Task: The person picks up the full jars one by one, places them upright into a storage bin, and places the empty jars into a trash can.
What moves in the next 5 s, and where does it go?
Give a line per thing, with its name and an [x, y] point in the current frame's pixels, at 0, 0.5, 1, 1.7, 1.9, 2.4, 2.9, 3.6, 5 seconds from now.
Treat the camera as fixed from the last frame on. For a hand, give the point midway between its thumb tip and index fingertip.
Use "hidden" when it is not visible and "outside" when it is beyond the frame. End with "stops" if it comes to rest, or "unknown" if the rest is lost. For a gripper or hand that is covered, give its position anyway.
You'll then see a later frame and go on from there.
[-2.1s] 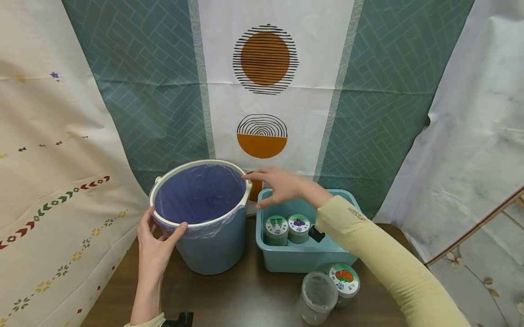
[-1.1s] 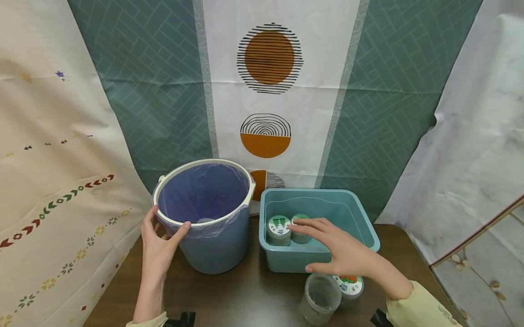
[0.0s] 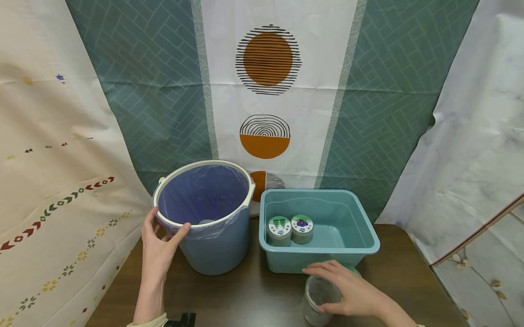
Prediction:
clear plastic jar without lid: [320, 302] [320, 302] [318, 303] [318, 296] [316, 293] [307, 282] [294, 254] [266, 216] [221, 190]
right hand: [308, 291] [310, 299] [313, 305] [313, 290] [311, 286] [300, 273] [283, 246] [251, 207] [202, 182]

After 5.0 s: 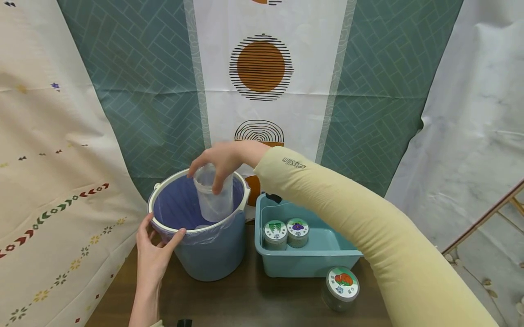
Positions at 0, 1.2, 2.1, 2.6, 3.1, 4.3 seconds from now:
clear plastic jar without lid: [215, 193] [205, 224] stops
right hand: [197, 186] [196, 206] [205, 201] [228, 197] [257, 199] [321, 260]

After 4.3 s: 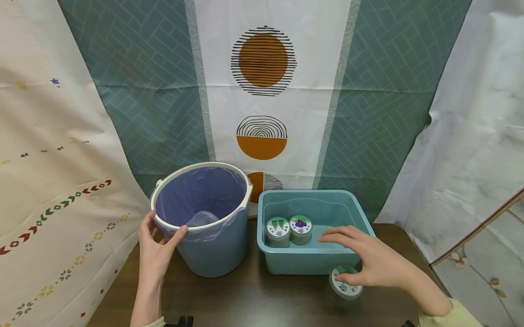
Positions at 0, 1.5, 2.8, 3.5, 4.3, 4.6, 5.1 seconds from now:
clear jar with tomato-print lid: [345, 288] [345, 288] [339, 295] [330, 298] [297, 240] [279, 223] [251, 211]
right hand: [324, 259] [334, 287] [333, 296] [325, 296] [288, 238] [269, 221] [243, 208]

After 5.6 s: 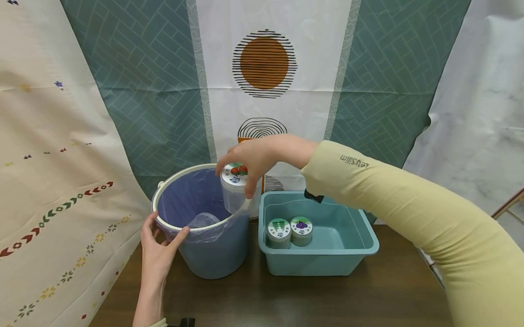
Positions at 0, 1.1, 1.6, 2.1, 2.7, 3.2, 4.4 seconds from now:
clear jar with tomato-print lid: [240, 188] [203, 174] [196, 174] [188, 185] [209, 202] stops
right hand: [229, 187] [193, 169] [182, 170] [171, 182] [171, 178] [178, 178] [226, 170]

